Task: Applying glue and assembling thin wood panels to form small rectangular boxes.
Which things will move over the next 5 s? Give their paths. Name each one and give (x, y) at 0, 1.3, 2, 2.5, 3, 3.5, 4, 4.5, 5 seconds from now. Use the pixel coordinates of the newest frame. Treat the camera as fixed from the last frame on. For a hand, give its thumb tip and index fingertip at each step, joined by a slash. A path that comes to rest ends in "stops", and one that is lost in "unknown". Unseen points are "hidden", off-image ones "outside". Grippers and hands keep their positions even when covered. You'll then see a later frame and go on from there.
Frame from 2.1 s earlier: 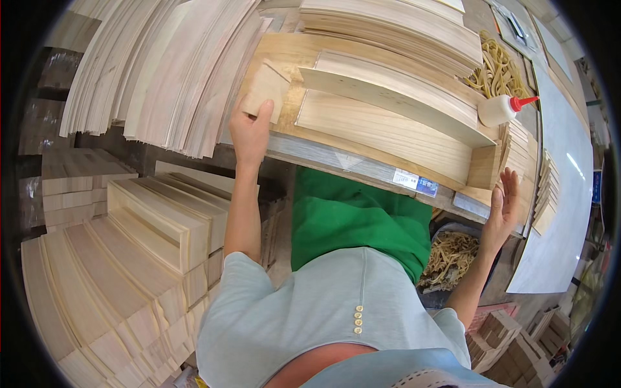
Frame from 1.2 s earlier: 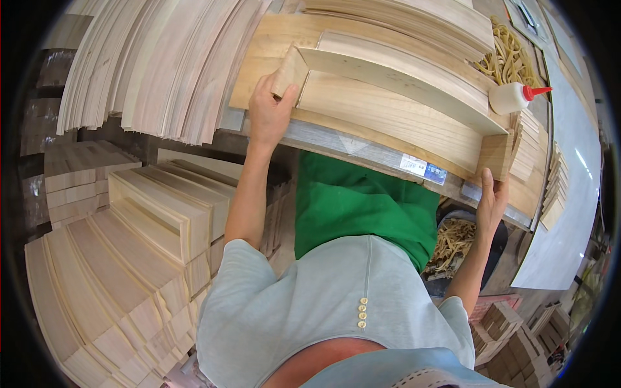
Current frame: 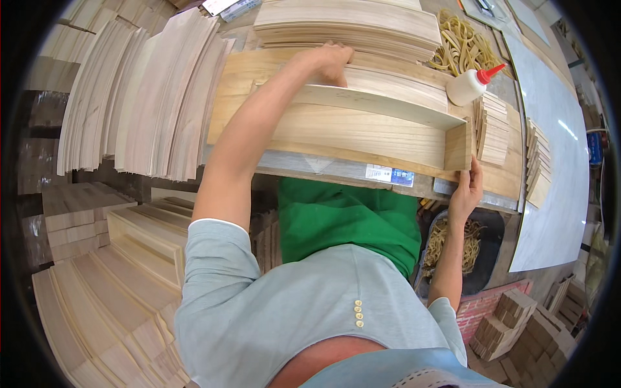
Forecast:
long thin wooden side panel: (364, 82) (361, 55) (396, 60) (354, 135) (382, 115) (382, 122) (367, 119) (352, 111) (356, 111)
left hand: (339, 88)/(344, 60) (339, 41)/(334, 35) (368, 58)/(372, 41) (322, 168)/(355, 109) (328, 146)/(357, 91) (337, 145)/(365, 95) (293, 143)/(316, 73) (233, 143)/(265, 80) (239, 135)/(265, 77)
right hand: (466, 168)/(470, 155) (511, 120)/(512, 104) (434, 191)/(419, 103) (442, 192)/(442, 123) (461, 181)/(477, 112) (457, 176)/(467, 113) (460, 182)/(469, 118) stops

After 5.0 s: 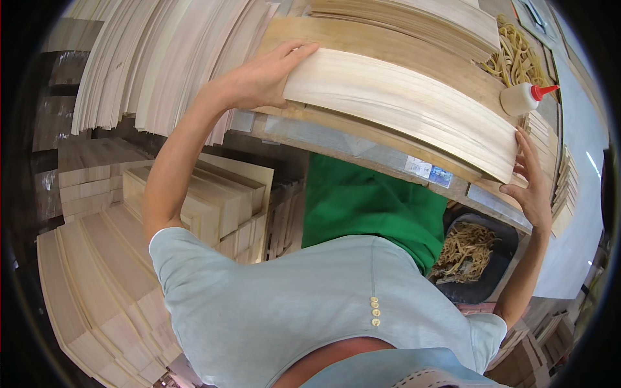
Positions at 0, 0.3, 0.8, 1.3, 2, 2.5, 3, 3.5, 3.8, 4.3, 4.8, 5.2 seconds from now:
long rectangular wooden box: (408, 109) (408, 109) (405, 106) (404, 109) (413, 118) (423, 99) (427, 106) (424, 100) stops
long thin wooden side panel: (408, 99) (407, 98) (408, 97) (407, 100) (416, 124) (419, 128) (422, 135) (416, 126) stops
yellow rubber band: hidden hidden hidden hidden hidden hidden hidden hidden (550, 78) (586, 109) (436, 143) (418, 97)
left hand: (280, 102)/(318, 45) (283, 102)/(316, 43) (301, 59)/(308, 73) (290, 63)/(306, 73) (280, 83)/(286, 57) (311, 107)/(310, 37) (307, 85)/(302, 41) (285, 71)/(283, 46) (257, 86)/(255, 65) (335, 105)/(331, 68) (362, 105)/(376, 82) (302, 65)/(302, 41)
right hand: (498, 194)/(518, 132) (497, 193)/(518, 133) (519, 151)/(505, 162) (516, 150)/(500, 146) (525, 174)/(521, 139) (498, 180)/(519, 121) (496, 181)/(520, 125) (543, 91)/(544, 91) (554, 82)/(555, 83) unknown

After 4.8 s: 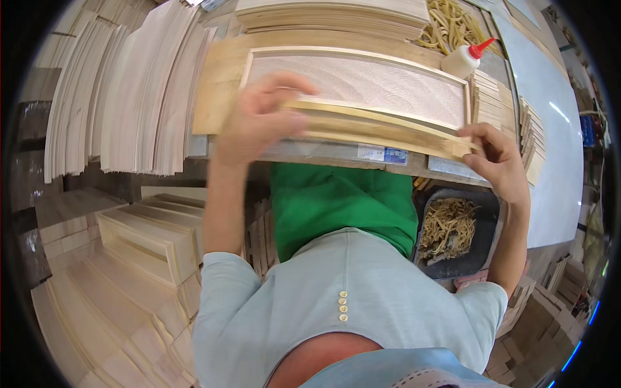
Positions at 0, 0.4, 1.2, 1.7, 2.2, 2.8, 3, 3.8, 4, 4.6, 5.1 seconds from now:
small wooden end panel: (247, 68) (247, 68) (247, 68) (247, 68) (245, 77) (249, 75) (253, 87) stops
long thin wooden side panel: (359, 110) (359, 110) (359, 110) (359, 110) (359, 114) (370, 63) (367, 68) stops
yellow rubber band: (378, 124) (356, 87) (356, 53) (362, 54) hidden hidden hidden hidden hidden hidden hidden
yellow rubber band: hidden hidden hidden hidden hidden hidden hidden hidden (465, 40) (466, 11) outside
yellow rubber band: hidden hidden hidden hidden hidden hidden hidden hidden hidden (453, 18) (384, 19)
left hand: (292, 104)/(304, 79) (239, 81)/(237, 59) (247, 48)/(250, 50) (247, 49)/(251, 55) (236, 74)/(248, 82) (246, 112)/(237, 49) (256, 128)/(240, 61) (229, 107)/(218, 72) (211, 111)/(201, 87) (295, 58)/(286, 23) (380, 23)/(378, 15)
right hand: (474, 144)/(468, 128) (479, 108)/(479, 90) (473, 82)/(466, 83) (472, 89)/(464, 85) (471, 105)/(458, 119) (468, 136)/(473, 81) (460, 147)/(467, 91) (460, 45)/(463, 45) (464, 38)/(467, 40) outside unknown

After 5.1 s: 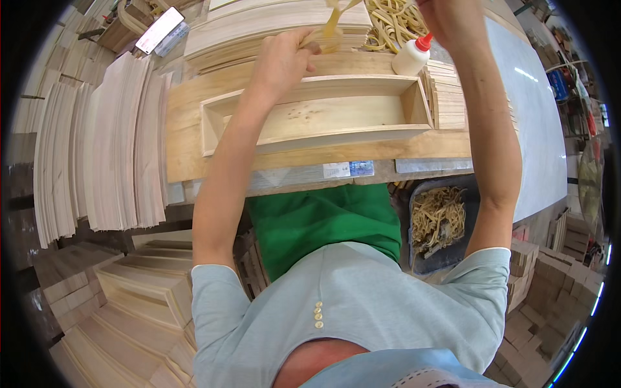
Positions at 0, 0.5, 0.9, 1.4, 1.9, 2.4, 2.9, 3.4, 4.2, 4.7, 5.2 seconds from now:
long thin wooden side panel: (318, 87) (318, 87) (318, 87) (318, 87) (318, 87) (318, 87) (318, 87) (305, 86) (309, 90) stops
yellow rubber band: (354, 5) (521, 81) (417, 139) (312, 141) (306, 109) (307, 76) hidden hidden hidden hidden hidden
yellow rubber band: (328, 34) (376, 21) (372, 55) stops
left hand: (321, 41)/(320, 32) outside (402, 53)/(406, 25) (202, 159)/(201, 135) (207, 121)/(206, 101) (202, 100)/(208, 100) (203, 109)/(202, 105) (237, 156)/(228, 88) (244, 160)/(235, 91) (196, 176)/(219, 155) (215, 157)/(249, 117)
right hand: outside (567, 58)/(549, 42) (445, 128)/(436, 123) (430, 120)/(424, 111) (435, 97)/(431, 81) (427, 74)/(420, 79) (431, 82)/(422, 77) (407, 132)/(391, 71) (401, 145)/(384, 75) (406, 132)/(384, 67) (408, 132)/(385, 67)

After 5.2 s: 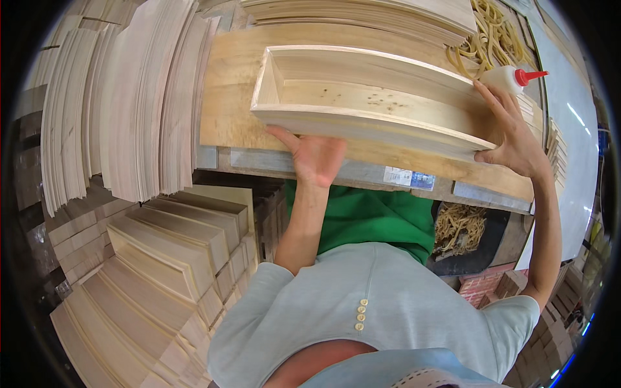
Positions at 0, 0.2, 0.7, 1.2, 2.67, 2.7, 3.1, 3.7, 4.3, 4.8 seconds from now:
small wooden end panel: (268, 80) (270, 81) (265, 85) hidden (274, 95) stops
left hand: (263, 130)/(309, 88) (295, 132)/(348, 96) (351, 133)/(400, 112) (300, 137)/(314, 59) (256, 102)/(262, 84) (258, 107)/(261, 86) (277, 136)/(262, 68) (285, 133)/(279, 56) (443, 108)/(467, 80) (493, 113)/(507, 111)
right hand: (479, 161)/(478, 83) (480, 158)/(478, 83) (476, 159)/(475, 84) (473, 162)/(481, 93) (475, 165)/(484, 97) (475, 165)/(484, 97) (495, 169)/(515, 103) (508, 116)/(498, 108) (503, 133)/(497, 129) (498, 139)/(490, 140)

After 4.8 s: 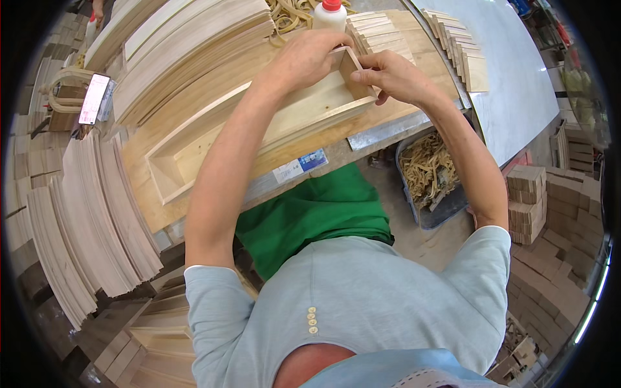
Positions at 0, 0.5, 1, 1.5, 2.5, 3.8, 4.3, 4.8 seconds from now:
long rectangular wooden box: (277, 118) (277, 118) (277, 118) (277, 118) (264, 112) (233, 71) (155, 312) (157, 349)
small wooden end panel: (166, 177) (166, 177) (166, 177) (166, 177) (168, 172) (129, 163) hidden hidden
long thin wooden side panel: (228, 107) (228, 107) (228, 107) (228, 107) (199, 120) (177, 96) (154, 364) hidden
left hand: (334, 56)/(348, 42) (345, 57)/(342, 38) (374, 96)/(359, 96) (261, 163)/(234, 97) (154, 160)/(151, 145) (173, 231)/(167, 212) (241, 242)/(234, 234) (253, 234)/(240, 224)
right hand: (353, 73)/(355, 79) (349, 72)/(353, 77) (348, 62)/(349, 70) (355, 104)/(348, 31) (355, 52)/(347, 37) (299, 57)/(289, 55) (142, 329)/(140, 317) (169, 350)/(169, 340)

